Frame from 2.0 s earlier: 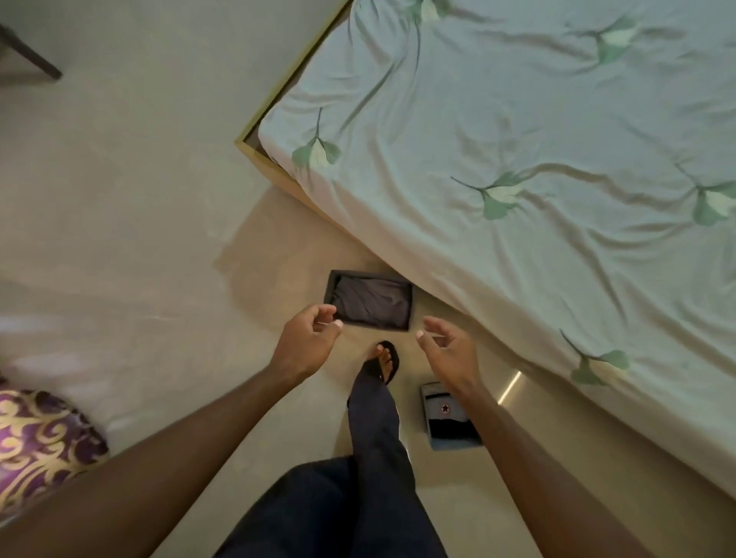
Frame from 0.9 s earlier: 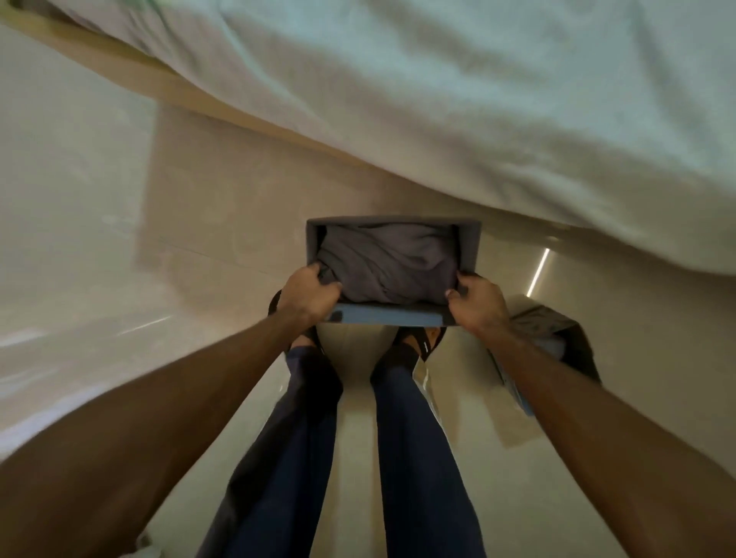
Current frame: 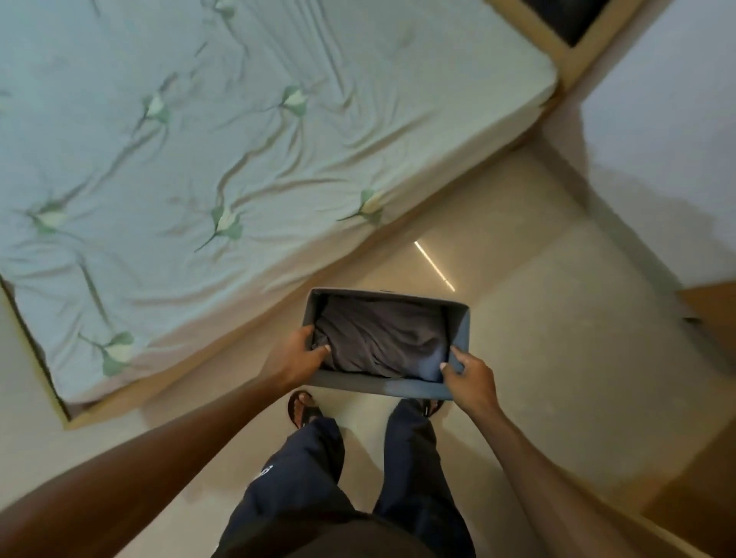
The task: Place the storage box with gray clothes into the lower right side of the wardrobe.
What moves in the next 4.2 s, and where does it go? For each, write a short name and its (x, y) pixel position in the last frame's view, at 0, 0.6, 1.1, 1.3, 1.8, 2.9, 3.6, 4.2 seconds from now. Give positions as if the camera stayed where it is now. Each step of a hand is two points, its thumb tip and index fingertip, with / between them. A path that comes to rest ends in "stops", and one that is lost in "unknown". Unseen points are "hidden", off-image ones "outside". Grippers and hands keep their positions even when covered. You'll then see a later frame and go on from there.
large fabric box with gray clothes: (385, 343) (706, 320) outside outside outside hidden hidden hidden
left hand: (327, 343)/(323, 333) (620, 293)/(608, 270) outside outside outside outside outside outside
right hand: (442, 365)/(452, 347) outside outside outside outside outside outside outside

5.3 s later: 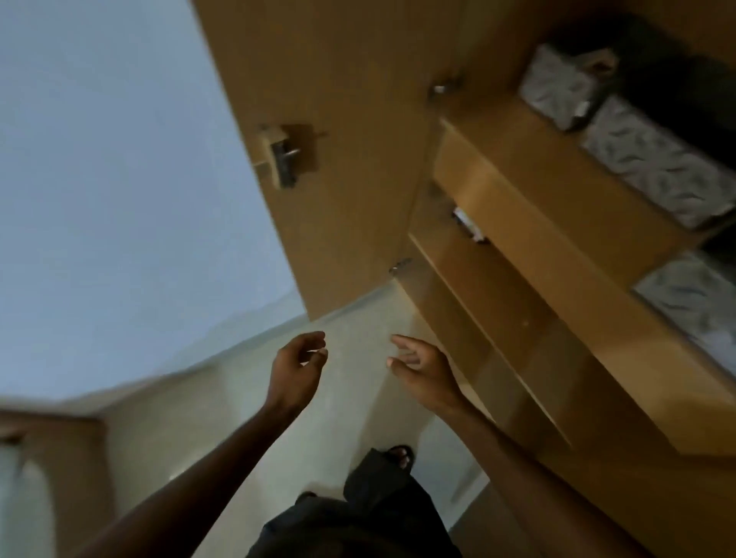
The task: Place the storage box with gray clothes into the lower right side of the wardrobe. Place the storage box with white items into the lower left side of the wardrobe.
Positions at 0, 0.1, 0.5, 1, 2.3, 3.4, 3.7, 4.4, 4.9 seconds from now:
small fabric box with star-logo socks: hidden hidden outside outside outside outside outside (305, 378) (446, 249)
left hand: (322, 352)/(325, 337) (280, 381)/(282, 365) outside outside outside outside outside (231, 407)/(254, 364) (391, 229)/(411, 205)
right hand: (390, 358)/(391, 335) (350, 378)/(349, 353) (187, 526)/(179, 490) outside outside outside outside (338, 413)/(345, 379) (493, 279)/(499, 250)

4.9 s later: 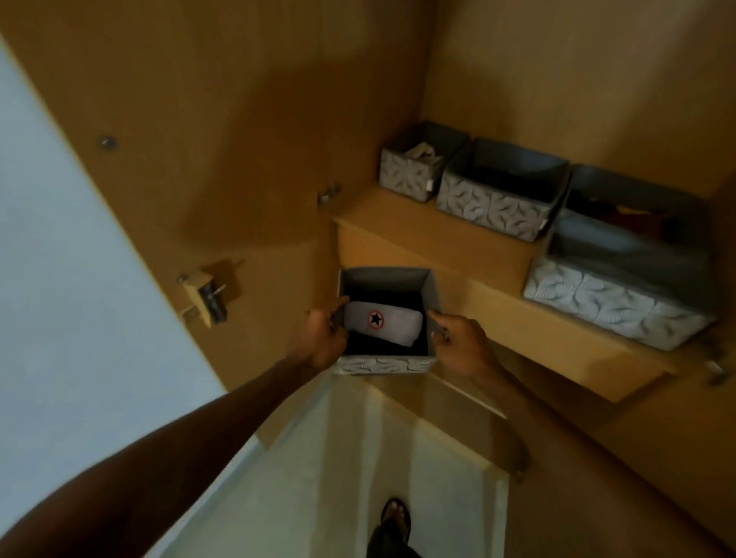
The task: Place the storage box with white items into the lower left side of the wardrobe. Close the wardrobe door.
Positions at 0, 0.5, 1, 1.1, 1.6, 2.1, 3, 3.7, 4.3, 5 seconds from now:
small fabric box with star-logo socks: (386, 321) (400, 225) (393, 197) stops
wooden wardrobe door with keyhole: (667, 460) (667, 460) (667, 460) (667, 460) (667, 460) (667, 460) (667, 460) (667, 460) outside outside
left hand: (339, 324)/(346, 297) (368, 202)/(375, 200) (372, 199)/(370, 187) (371, 214)/(370, 187) (370, 226)/(371, 176) (368, 221)/(371, 171) (371, 306)/(368, 295) (356, 426)/(360, 402) outside outside
right hand: (438, 331)/(430, 307) (442, 227)/(428, 222) (402, 199)/(411, 191) (398, 208)/(407, 192) (405, 207)/(396, 181) (403, 201)/(397, 177) (406, 309)/(408, 297) (423, 448)/(435, 418) outside outside

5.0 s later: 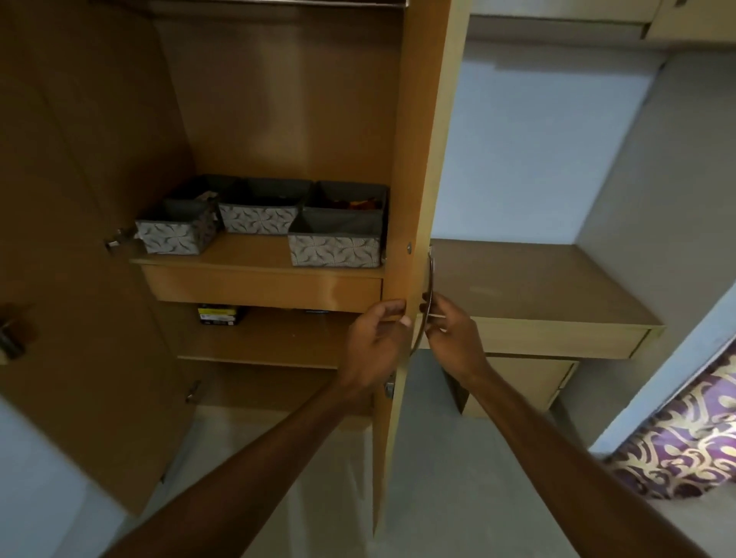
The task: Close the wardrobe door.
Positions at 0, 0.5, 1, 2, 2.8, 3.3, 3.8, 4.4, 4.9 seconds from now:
wooden wardrobe door with keyhole: (416, 236) (318, 198) (304, 178) (312, 160) (248, 224) (248, 224) (248, 224) (248, 224) (301, 147)
wooden wardrobe door with latch and poster: (63, 265) (63, 265) (63, 265) (63, 265) (63, 265) outside outside (117, 172) (145, 161)
left hand: (405, 318)/(407, 302) (225, 254)/(251, 257) (200, 203)/(225, 212) (219, 181)/(239, 186) (7, 283)/(13, 280) outside outside (161, 225)/(165, 220) (210, 202)/(214, 196)
right hand: (420, 318)/(411, 296) (263, 294)/(252, 267) (234, 247)/(218, 223) (244, 235)/(241, 199) (92, 281)/(91, 262) outside outside/(23, 244) (167, 212)/(189, 205) (222, 188)/(221, 148)

